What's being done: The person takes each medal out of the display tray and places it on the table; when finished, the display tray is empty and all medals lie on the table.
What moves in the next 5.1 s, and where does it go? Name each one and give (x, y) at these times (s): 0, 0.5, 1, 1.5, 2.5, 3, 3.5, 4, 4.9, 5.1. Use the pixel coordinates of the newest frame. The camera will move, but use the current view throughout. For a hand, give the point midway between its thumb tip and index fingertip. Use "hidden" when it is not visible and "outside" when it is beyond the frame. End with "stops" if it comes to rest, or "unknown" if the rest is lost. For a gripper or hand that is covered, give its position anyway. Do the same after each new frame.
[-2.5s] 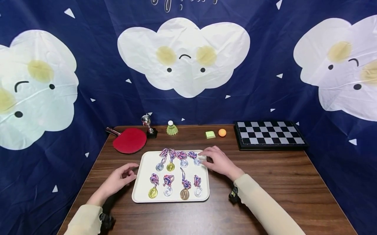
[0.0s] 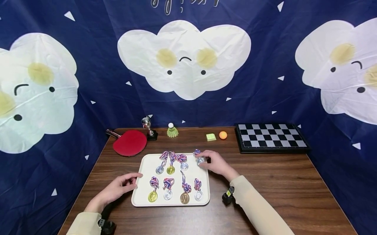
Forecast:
silver medal with striped ribbon: (200, 160) (219, 162) stops
silver medal with striped ribbon: (184, 166) (184, 166) (184, 166) (184, 166) (184, 165) (186, 165) (187, 166) (193, 162) (235, 164) (235, 164)
right hand: (193, 161) (212, 163) (214, 165) (214, 163) (177, 167) (179, 169) (179, 168) (186, 164) (228, 165) (228, 165)

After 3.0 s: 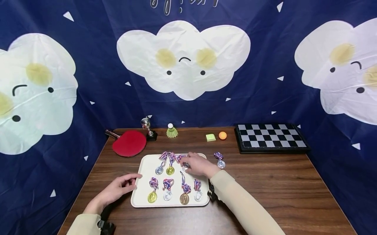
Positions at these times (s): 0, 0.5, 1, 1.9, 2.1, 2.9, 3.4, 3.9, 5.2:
silver medal with striped ribbon: (185, 166) (186, 166) (193, 162) (235, 164) stops
right hand: (178, 169) (178, 169) (185, 164) (227, 165) (227, 165) (204, 159) (169, 166) (163, 170) (166, 170)

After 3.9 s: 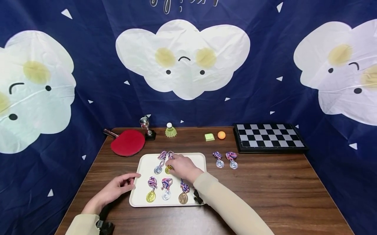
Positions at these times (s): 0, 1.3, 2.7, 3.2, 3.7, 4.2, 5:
gold medal with striped ribbon: (168, 168) (172, 167) (242, 165) (252, 167) stops
right hand: (162, 170) (165, 169) (236, 166) (245, 169) (245, 166) (210, 180) (187, 198)

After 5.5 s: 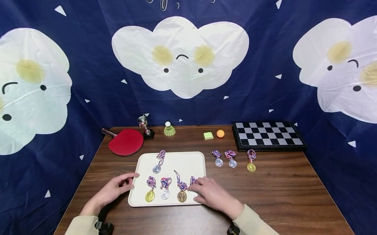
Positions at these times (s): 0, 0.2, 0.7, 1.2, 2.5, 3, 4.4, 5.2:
silver medal with striped ribbon: (193, 191) (193, 193) (194, 193) (206, 182) (220, 183) stops
bronze medal with striped ribbon: (182, 195) (182, 195) (182, 195) (182, 195) (182, 195) (180, 196) (207, 180) (270, 169)
right hand: (185, 196) (186, 196) (186, 196) (199, 183) (192, 189) (173, 198) (200, 181) (265, 170)

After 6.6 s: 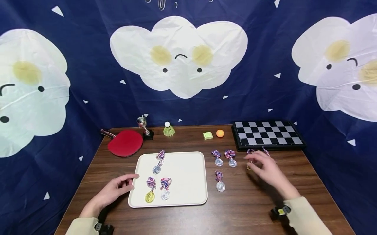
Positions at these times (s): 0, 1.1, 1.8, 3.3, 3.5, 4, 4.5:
silver medal with striped ribbon: (157, 169) (156, 169) (158, 169) (215, 167) (226, 172) (238, 186) (237, 186)
right hand: (242, 162) (147, 169) (151, 172) (208, 168) (219, 173) (230, 187) (230, 186)

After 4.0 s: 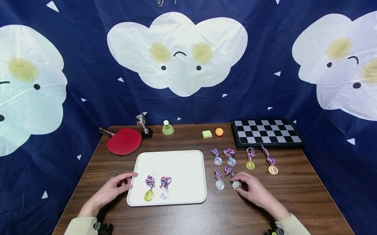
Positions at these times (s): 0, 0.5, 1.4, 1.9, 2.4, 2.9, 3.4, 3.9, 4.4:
silver medal with striped ribbon: (164, 193) (164, 193) (164, 193) (163, 193) (164, 194) (165, 194) (175, 188) (224, 171) (252, 182)
right hand: (229, 185) (229, 184) (156, 194) (156, 196) (156, 198) (156, 198) (167, 191) (215, 174) (243, 182)

